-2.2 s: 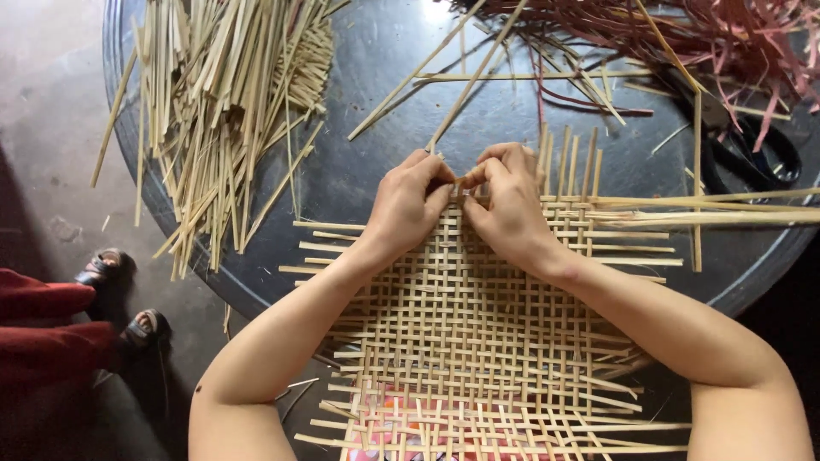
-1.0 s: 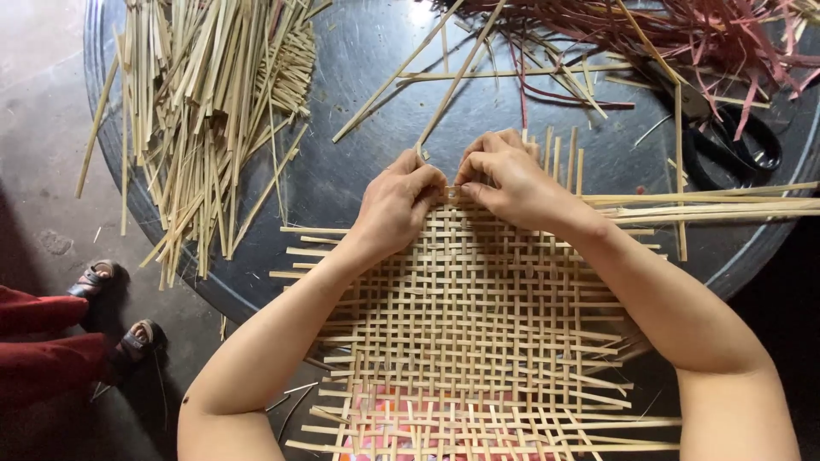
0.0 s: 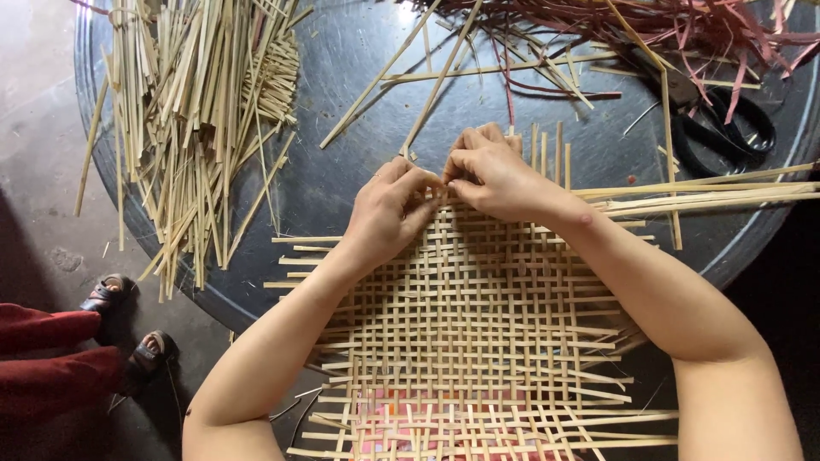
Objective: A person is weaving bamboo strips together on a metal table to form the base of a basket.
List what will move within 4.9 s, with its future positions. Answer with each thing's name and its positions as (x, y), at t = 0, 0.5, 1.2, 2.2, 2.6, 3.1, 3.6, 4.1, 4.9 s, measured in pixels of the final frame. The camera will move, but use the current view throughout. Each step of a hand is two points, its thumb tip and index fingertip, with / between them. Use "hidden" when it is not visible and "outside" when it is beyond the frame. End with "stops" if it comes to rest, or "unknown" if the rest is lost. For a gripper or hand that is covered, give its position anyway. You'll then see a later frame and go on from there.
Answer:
woven bamboo mat: (456, 327) (460, 328) (458, 326) (459, 313) (457, 316) (455, 315) (455, 309) stops
long pale bamboo strip: (641, 188) (646, 190) (644, 189) (623, 184) (627, 185) (628, 185) (626, 183) (621, 181) (616, 183)
left hand: (436, 205)/(439, 188) (448, 213)/(450, 197) (448, 218)/(445, 203) (424, 205)/(424, 199) (426, 192)/(429, 184) (433, 186)/(433, 180) (433, 179)/(431, 177) (430, 175)/(429, 177) (393, 197)/(398, 179)
right hand: (451, 188)/(459, 186) (450, 190)/(463, 186) (445, 192)/(455, 185) (446, 226)/(443, 182) (464, 210)/(457, 184) (458, 208)/(449, 187) (457, 208)/(446, 184) (454, 202)/(446, 185) (464, 199)/(452, 176)

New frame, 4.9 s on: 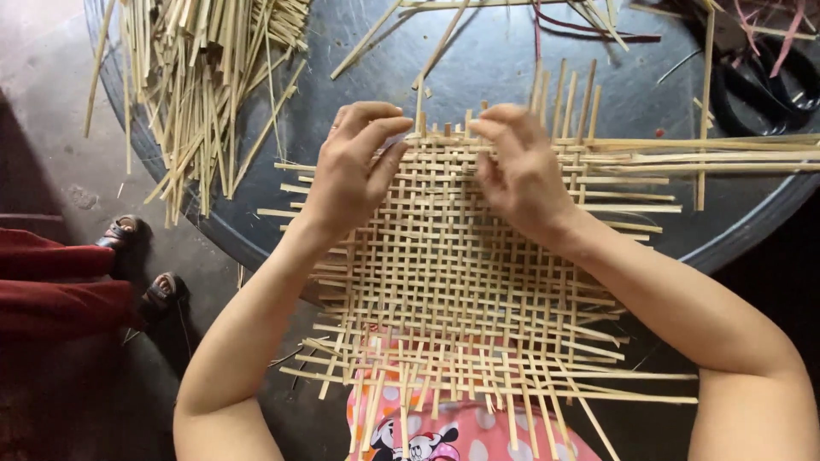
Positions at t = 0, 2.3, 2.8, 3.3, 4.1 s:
long golden bamboo strip: hidden hidden hidden (198, 26) (157, 83)
right hand: (479, 152)/(469, 126) (457, 181)/(448, 146) (458, 179)/(449, 145) stops

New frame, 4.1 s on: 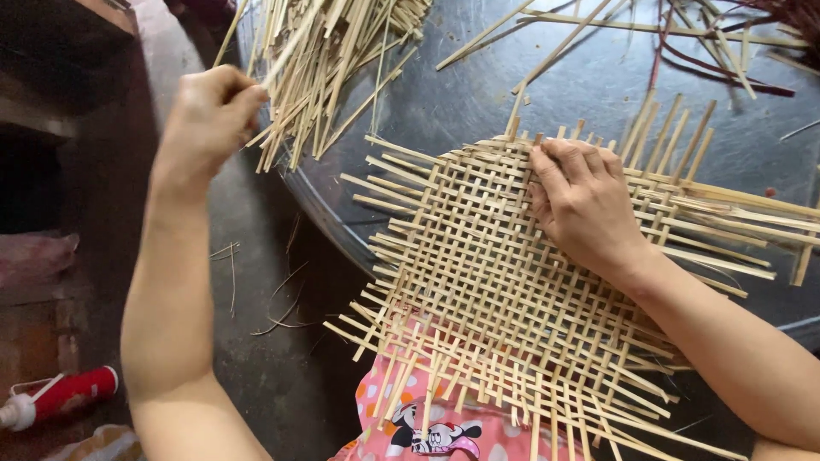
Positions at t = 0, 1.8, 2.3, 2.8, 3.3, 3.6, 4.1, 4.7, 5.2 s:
woven bamboo mat: (525, 271) (537, 274) (537, 274) (518, 277) (510, 279) (510, 282) (512, 285) (514, 282) (514, 279)
long golden bamboo strip: (292, 45) (242, 212) outside (780, 200) (757, 204) (757, 204) (769, 198) (762, 191) (766, 191)
right hand: (531, 184)/(531, 149) (723, 262)/(706, 245) (641, 152)/(652, 130) (590, 147)/(586, 156) (576, 153)/(568, 153) (575, 156)/(566, 157) (567, 153)/(564, 162) (570, 152)/(563, 164) (569, 150)/(566, 170)

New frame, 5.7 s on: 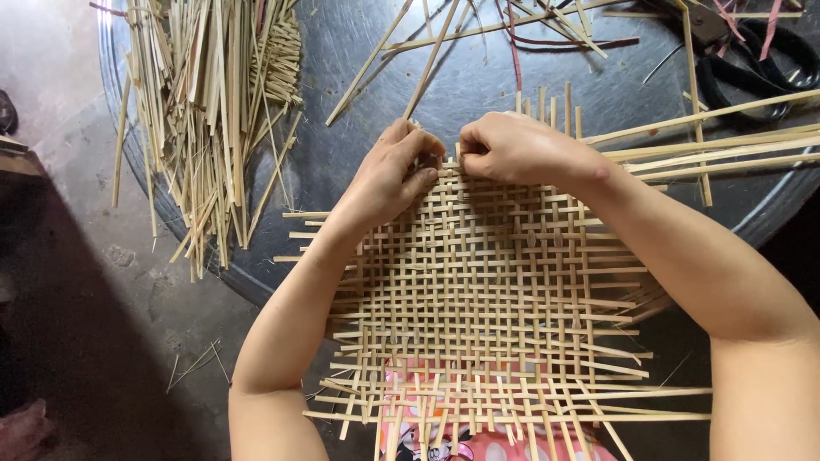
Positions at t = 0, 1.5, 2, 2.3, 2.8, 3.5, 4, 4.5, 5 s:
long golden bamboo strip: (641, 129) (645, 124) (650, 128) (648, 143) (640, 149) (636, 154) (641, 152) (638, 139) (604, 65)
left hand: (437, 174)/(441, 155) (432, 167)/(445, 160) (444, 153)/(451, 149) (431, 147)/(447, 144) (385, 128)/(395, 116) (420, 158)/(438, 144) (443, 166)/(466, 155) (455, 176)/(459, 170) (453, 168)/(463, 166)
right hand: (466, 162)/(474, 177) (464, 154)/(468, 166) (481, 164)/(474, 162) (495, 159)/(482, 160) (490, 163)/(486, 167) (492, 166)/(490, 172) (493, 166)/(491, 173) (484, 162)/(477, 166) (488, 175)/(485, 163)

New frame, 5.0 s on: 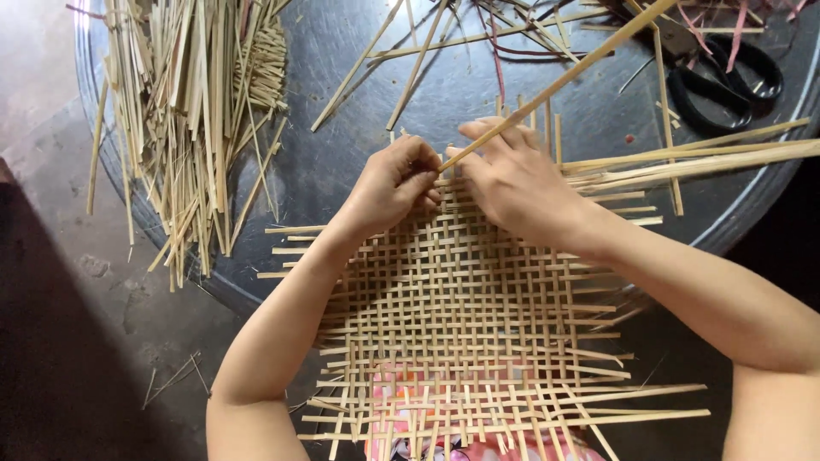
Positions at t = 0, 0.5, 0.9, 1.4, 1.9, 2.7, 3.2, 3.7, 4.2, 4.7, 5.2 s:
long golden bamboo strip: (577, 69) (504, 62) (503, 67) (587, 79) (630, 128) (616, 124) (623, 130) (626, 113) (637, 113) (603, 87) (574, 73)
left hand: (433, 172)/(443, 170) (427, 165)/(437, 164) (427, 167)/(435, 165) (430, 174)/(440, 173) (429, 169)/(440, 154) (430, 176)/(440, 163) (447, 178)/(447, 169) (443, 181)/(445, 174) (445, 180)/(444, 175) (449, 176)/(448, 171) (449, 173)/(448, 168)
right hand: (468, 179)/(465, 167) (445, 168)/(444, 158) (436, 177)/(447, 180) (458, 167)/(448, 156) (472, 174)/(468, 178) (484, 179)/(466, 180) (493, 159)/(480, 161) (507, 210)/(515, 202) (471, 152)/(469, 161) (461, 173)/(470, 177) (458, 175)/(457, 173)

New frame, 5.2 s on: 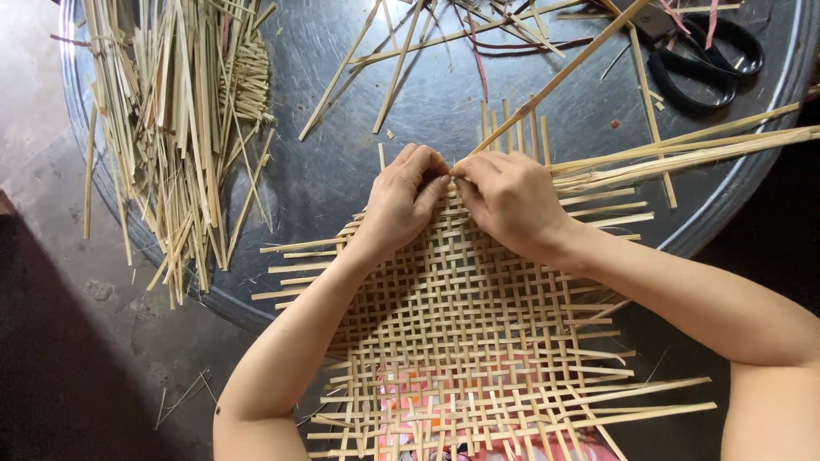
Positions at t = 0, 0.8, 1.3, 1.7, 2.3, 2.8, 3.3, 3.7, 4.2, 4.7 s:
long golden bamboo strip: (570, 68) (538, 77) (517, 68) (554, 72) (566, 72) (655, 130) (638, 127) (636, 135) (643, 141) (642, 134)
left hand: (447, 178)/(445, 174) (443, 178)/(439, 174) (447, 180)/(445, 176) (449, 181)/(447, 177) (452, 182)/(450, 177) (458, 190)/(460, 184) (458, 197)/(456, 178) (458, 188)/(459, 182) (458, 185)/(457, 182) (447, 188)/(451, 183)
right hand: (456, 179)/(455, 177) (473, 179)/(465, 170) (468, 180)/(470, 169) (462, 183)/(464, 173) (466, 184)/(477, 185) (474, 187)/(468, 180) (483, 182)/(482, 180) (489, 182)/(484, 187) (483, 182)/(477, 180) (474, 184)/(473, 180)

